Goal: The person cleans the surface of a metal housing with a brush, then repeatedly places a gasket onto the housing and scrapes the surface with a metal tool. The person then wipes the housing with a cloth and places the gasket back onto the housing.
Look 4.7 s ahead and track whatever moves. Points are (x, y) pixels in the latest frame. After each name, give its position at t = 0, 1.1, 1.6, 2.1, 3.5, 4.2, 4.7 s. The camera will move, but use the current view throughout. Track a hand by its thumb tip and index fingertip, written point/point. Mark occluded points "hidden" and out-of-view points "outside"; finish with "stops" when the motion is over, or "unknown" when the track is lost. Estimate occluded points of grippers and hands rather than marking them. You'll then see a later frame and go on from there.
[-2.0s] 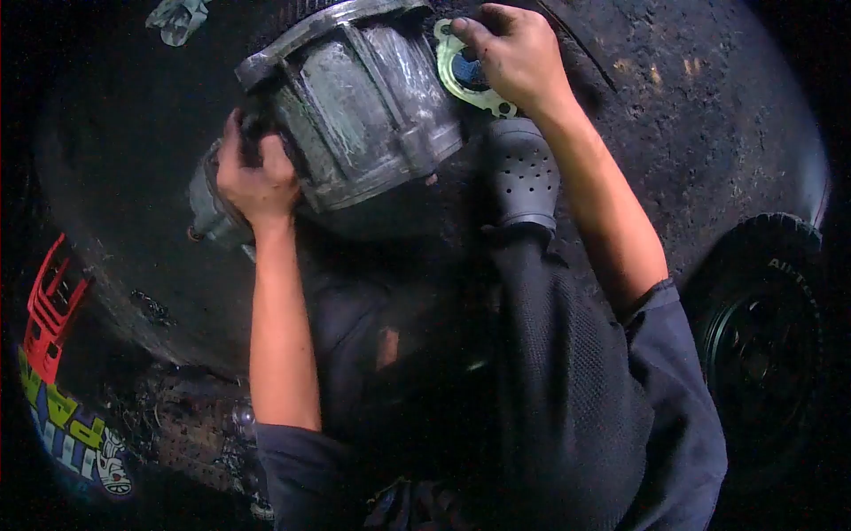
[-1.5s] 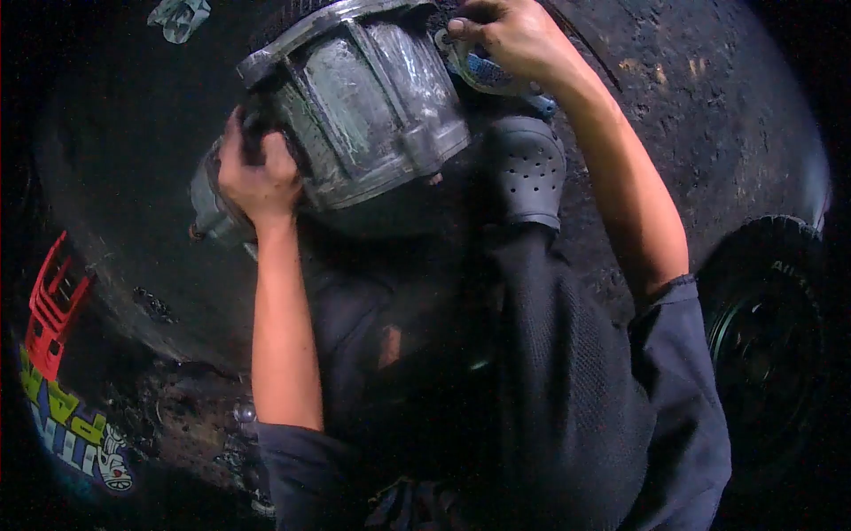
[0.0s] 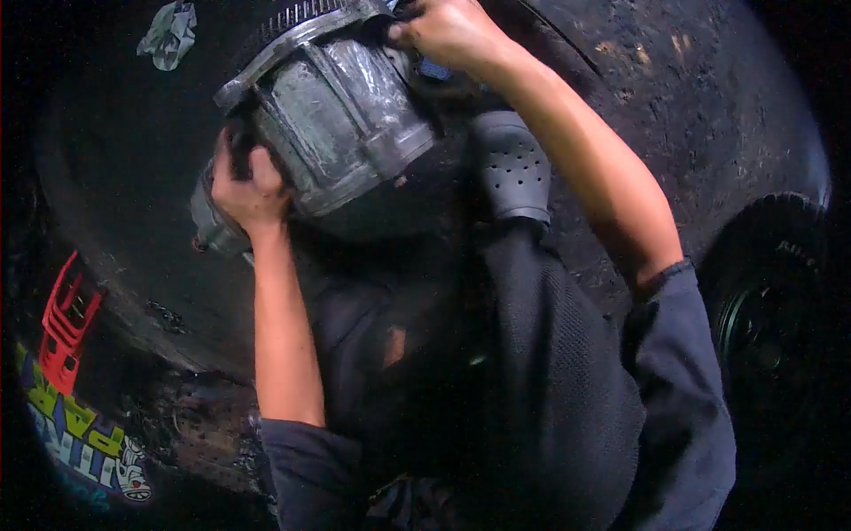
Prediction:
metal housing with gear: (326, 126) (319, 135) (319, 128) (319, 131) (303, 143) (297, 141) (303, 132)
shiny metal gasket: (423, 46) (425, 68) (505, 104) (522, 106) (339, 65) (353, 71) (363, 63)
left hand: (253, 143)/(232, 119) (258, 147)/(228, 126) (255, 153)/(228, 128) (262, 150)/(230, 129) (229, 195)/(180, 183) (234, 194)/(189, 177) (235, 191)/(190, 174)
right hand: (395, 27)/(411, 23) (404, 33)/(403, 13) (507, 79)/(519, 86) (506, 106)/(510, 96) (307, 45)/(333, 27) (295, 56)/(322, 36) (329, 42)/(350, 39)

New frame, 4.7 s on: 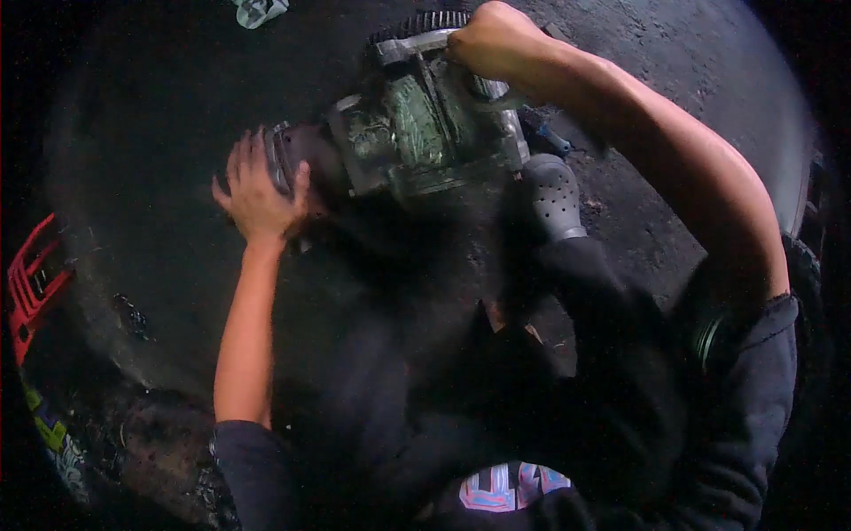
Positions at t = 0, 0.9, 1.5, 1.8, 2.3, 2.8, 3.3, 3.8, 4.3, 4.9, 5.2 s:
shiny metal gasket: (481, 80) (463, 78) (468, 88) (490, 106) (480, 99) (483, 102) (508, 101) (482, 102) (469, 87) (473, 84) (486, 93)
right hand: (463, 51)/(475, 57) (446, 47)/(447, 37) (449, 75)/(451, 62) (456, 75)/(477, 71) (489, 99)/(460, 49) (505, 143)/(484, 59) (515, 117)/(498, 75) (489, 116)/(474, 82) (475, 97)/(472, 85) (474, 88)/(468, 75) (492, 107)/(470, 53)

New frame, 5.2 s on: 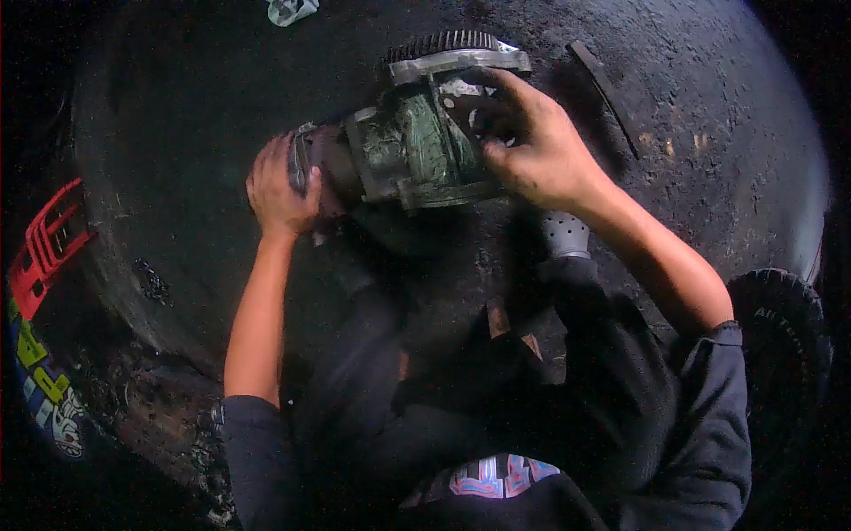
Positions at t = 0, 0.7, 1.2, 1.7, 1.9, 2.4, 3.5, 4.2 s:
shiny metal gasket: (487, 119) (485, 114) (479, 115) (478, 113) (471, 102) (477, 117) (482, 122) (496, 145)
right hand: (490, 135)/(475, 78) (480, 109)/(471, 80) (484, 92)/(468, 77) (485, 97)/(473, 90) (474, 81)/(463, 72) (487, 111)/(472, 91) (485, 121)/(472, 99) (496, 121)/(489, 112)

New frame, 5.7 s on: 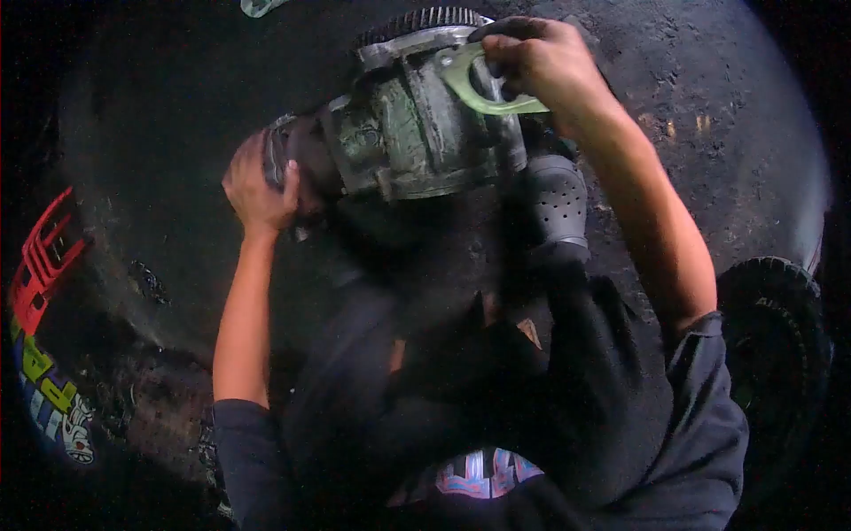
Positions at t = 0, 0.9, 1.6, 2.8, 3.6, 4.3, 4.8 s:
shiny metal gasket: (487, 80) (482, 77) (475, 79) (539, 22) (519, 25) (467, 68) (463, 66)
right hand: (486, 40)/(479, 40) (477, 37)/(474, 30) (479, 37)/(473, 41) outside outside (467, 38)/(460, 34) (452, 39)/(452, 33)

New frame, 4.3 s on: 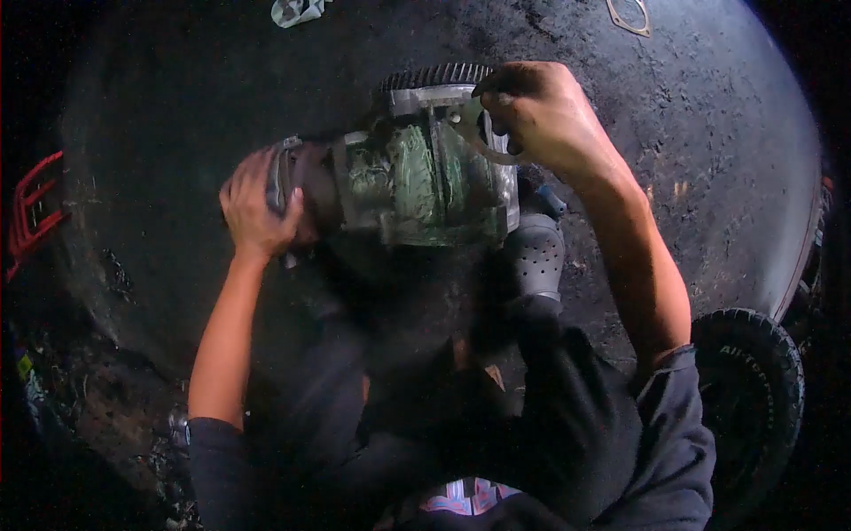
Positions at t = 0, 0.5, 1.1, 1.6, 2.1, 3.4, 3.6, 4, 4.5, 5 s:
metal housing with gear: hidden (404, 168) (402, 169) (401, 170) (400, 170) (406, 167) (405, 167) (404, 165) (380, 116) (377, 76)
shiny metal gasket: (489, 130) (485, 127) (470, 129) (460, 116) (473, 133) (564, 115) (577, 143) hidden hidden hidden
right hand: (497, 103)/(488, 96) (482, 100)/(480, 93) (475, 106)/(475, 93) (475, 93)/(472, 82) (475, 105)/(474, 91) (570, 120)/(567, 104) (509, 217)/(570, 172) (444, 227)/(460, 173) (417, 49)/outside outside

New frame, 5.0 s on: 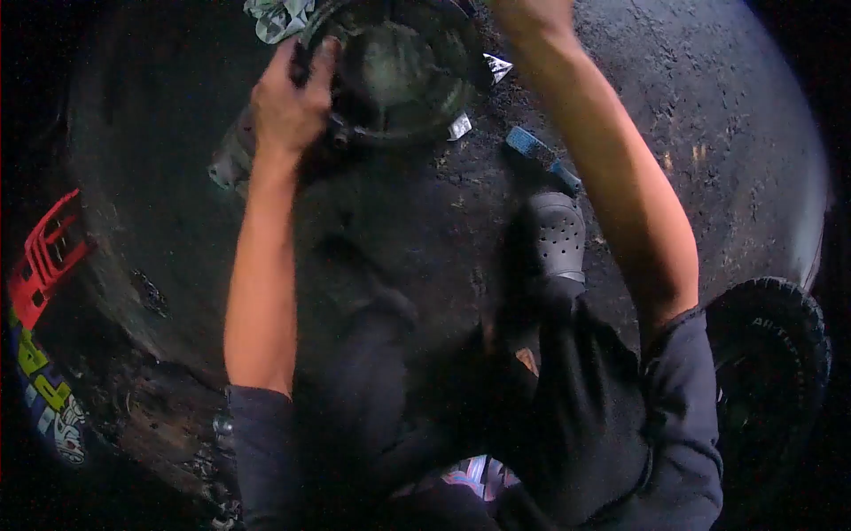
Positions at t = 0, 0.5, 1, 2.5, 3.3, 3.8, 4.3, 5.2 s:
metal housing with gear: (366, 80) (383, 40) (436, 42) (411, 38) (372, 51) (373, 52) (382, 52) (369, 59)
shiny metal gasket: hidden (627, 111) (583, 125) (479, 82) (496, 76) (507, 73) (513, 92) (480, 78)
left hand: (336, 42)/(306, 33) (355, 5)/outside (475, 10)/outside (464, 27)/outside (462, 17)/outside stops
right hand: outside (620, 101)/(628, 91) (592, 132)/(588, 122) (489, 87)/(485, 66) (499, 33)/(493, 45) (520, 81)/(508, 71) (509, 90)/(513, 78) (492, 75)/(493, 85)

